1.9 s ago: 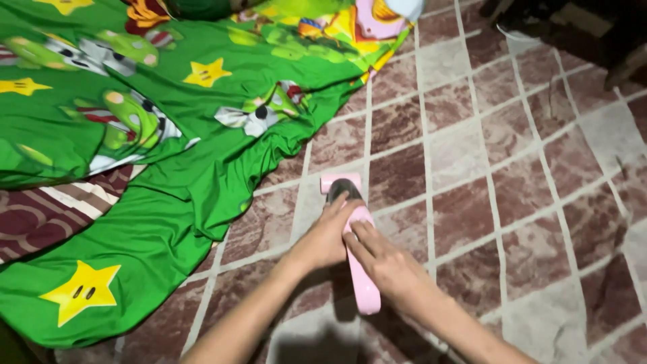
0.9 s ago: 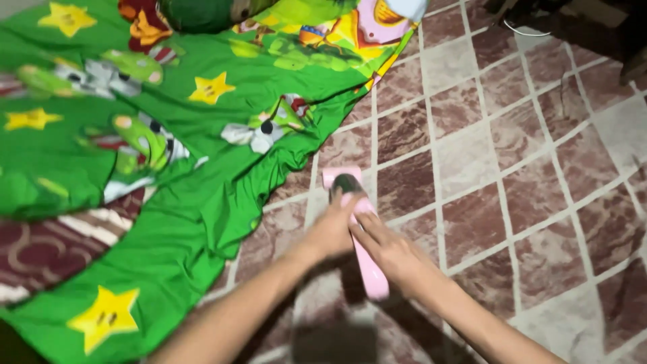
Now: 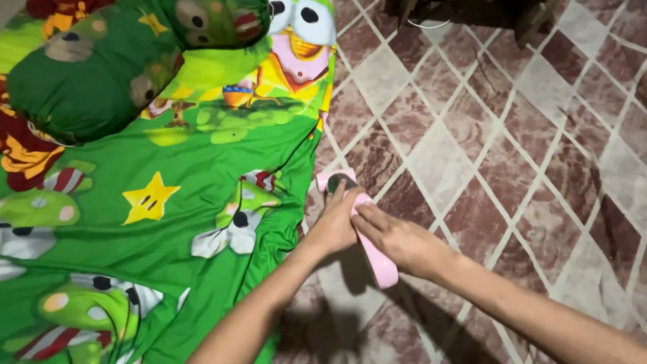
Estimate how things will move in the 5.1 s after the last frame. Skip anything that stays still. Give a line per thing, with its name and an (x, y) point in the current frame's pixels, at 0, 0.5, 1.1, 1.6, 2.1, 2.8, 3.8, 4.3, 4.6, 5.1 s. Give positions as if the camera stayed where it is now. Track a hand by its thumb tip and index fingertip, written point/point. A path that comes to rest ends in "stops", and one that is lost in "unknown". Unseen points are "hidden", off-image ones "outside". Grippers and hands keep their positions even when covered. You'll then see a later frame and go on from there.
pink handheld vacuum cleaner: (362, 219) (356, 209) (352, 170) (359, 159) (365, 153) (375, 132) (388, 117) (386, 119) (391, 124) (378, 108)
left hand: (363, 231)/(364, 193) (355, 216)/(359, 181) (358, 179)/(355, 144) (361, 166)/(353, 130) (365, 160)/(362, 126) (375, 140)/(373, 106) (387, 124)/(383, 95) (382, 122)/(379, 95) (384, 138)/(387, 103) (370, 117)/(380, 87)
right hand: (386, 249)/(358, 217) (374, 234)/(347, 199) (372, 194)/(348, 166) (376, 191)/(350, 150) (383, 178)/(358, 150) (394, 148)/(371, 124) (410, 127)/(386, 106) (400, 131)/(381, 113) (410, 140)/(385, 116) (389, 115)/(372, 92)

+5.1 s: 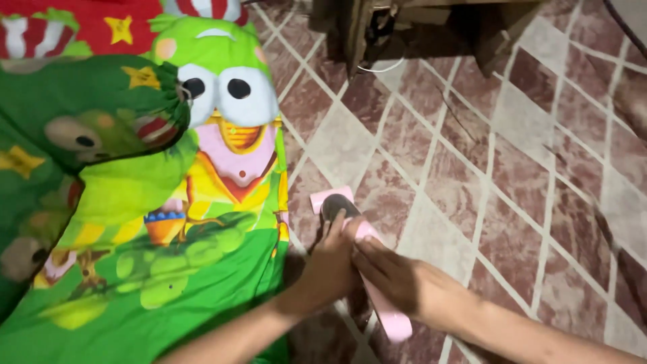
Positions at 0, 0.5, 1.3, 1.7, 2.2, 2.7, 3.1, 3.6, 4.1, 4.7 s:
pink handheld vacuum cleaner: (365, 254) (346, 211) (420, 264) (432, 227) (435, 201) (450, 215) (449, 194) (469, 219) (471, 147) (500, 235)
left hand: (354, 254)/(358, 213) (338, 223)/(343, 181) (419, 282)/(426, 247) (429, 237)/(432, 195) (427, 209)/(438, 170) (431, 226)/(453, 187) (431, 205)/(452, 166) (452, 236)/(473, 194) (469, 151)/(478, 120) (481, 238)/(508, 204)
right hand: (386, 276)/(358, 248) (378, 236)/(331, 212) (441, 320)/(425, 283) (457, 260)/(429, 225) (463, 239)/(432, 202) (456, 248)/(446, 216) (475, 221)/(442, 188) (491, 252)/(470, 223) (490, 180)/(470, 137) (531, 286)/(496, 233)

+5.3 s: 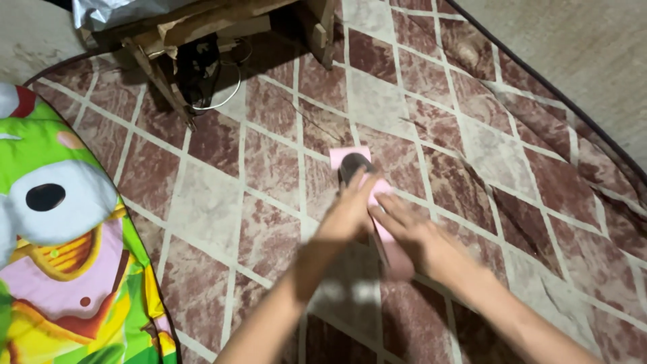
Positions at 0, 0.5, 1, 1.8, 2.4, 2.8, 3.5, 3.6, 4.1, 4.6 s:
pink handheld vacuum cleaner: (377, 203) (410, 228) (403, 185) (393, 150) (402, 194) (410, 243) (404, 139) (404, 139) (407, 142) (387, 116)
left hand: (368, 220)/(380, 172) (406, 236)/(411, 194) (391, 194)/(400, 153) (384, 153)/(392, 121) (392, 208)/(404, 164) (395, 256)/(414, 206) (404, 151)/(408, 116) (403, 150)/(408, 115) (399, 155)/(409, 118) (381, 120)/(401, 90)
right hand: (418, 240)/(380, 208) (436, 263)/(406, 230) (439, 213)/(399, 185) (418, 181)/(387, 146) (434, 228)/(402, 197) (435, 278)/(407, 249) (424, 166)/(404, 134) (425, 166)/(403, 133) (424, 173)/(402, 134) (393, 137)/(384, 109)

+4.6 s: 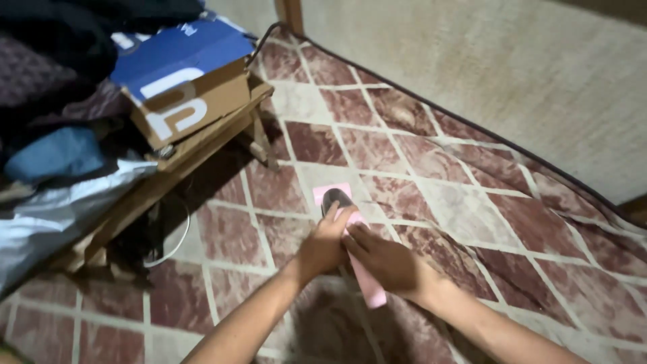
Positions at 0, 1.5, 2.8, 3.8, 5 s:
pink handheld vacuum cleaner: (353, 236) (374, 241) (416, 214) (424, 289) outside
left hand: (349, 239)/(356, 202) (367, 244)/(385, 216) (412, 212)/(431, 201) (424, 294)/(443, 268) outside
right hand: (368, 257)/(348, 233) (379, 277)/(368, 240) (417, 244)/(414, 209) (419, 322)/(418, 285) outside

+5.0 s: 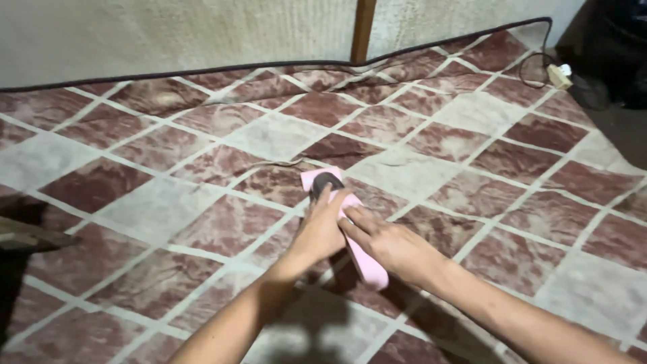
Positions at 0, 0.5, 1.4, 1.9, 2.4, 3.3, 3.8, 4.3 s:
pink handheld vacuum cleaner: (349, 218) (381, 257) (407, 287) (406, 250) (410, 252) (426, 272) (428, 243) (430, 233)
left hand: (351, 228)/(351, 190) (376, 260)/(380, 218) (398, 299)/(405, 247) (395, 252)/(408, 214) (412, 265)/(409, 218) (417, 281)/(424, 228) (427, 246)/(430, 208) (422, 235)/(432, 201)
right hand: (367, 250)/(343, 217) (405, 288)/(377, 254) (430, 320)/(405, 284) (425, 281)/(404, 243) (433, 284)/(407, 247) (457, 314)/(421, 267) (450, 274)/(426, 239) (451, 262)/(429, 228)

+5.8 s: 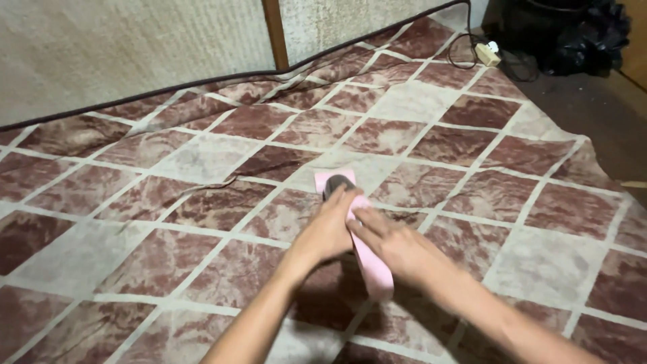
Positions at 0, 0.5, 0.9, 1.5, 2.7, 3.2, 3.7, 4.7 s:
pink handheld vacuum cleaner: (360, 223) (368, 210) (370, 223) (360, 246) (349, 258) (346, 247) (353, 252) (364, 284)
left hand: (359, 230)/(359, 186) (374, 217)/(368, 178) (368, 220)/(367, 183) (364, 247)/(358, 208) (351, 271)/(356, 217) (347, 262)/(347, 210) (356, 265)/(358, 215) (361, 289)/(370, 240)
right hand: (383, 258)/(349, 215) (383, 234)/(356, 205) (381, 234)/(353, 209) (374, 259)/(341, 229) (370, 276)/(337, 251) (363, 287)/(334, 249) (371, 290)/(343, 251) (380, 323)/(351, 278)

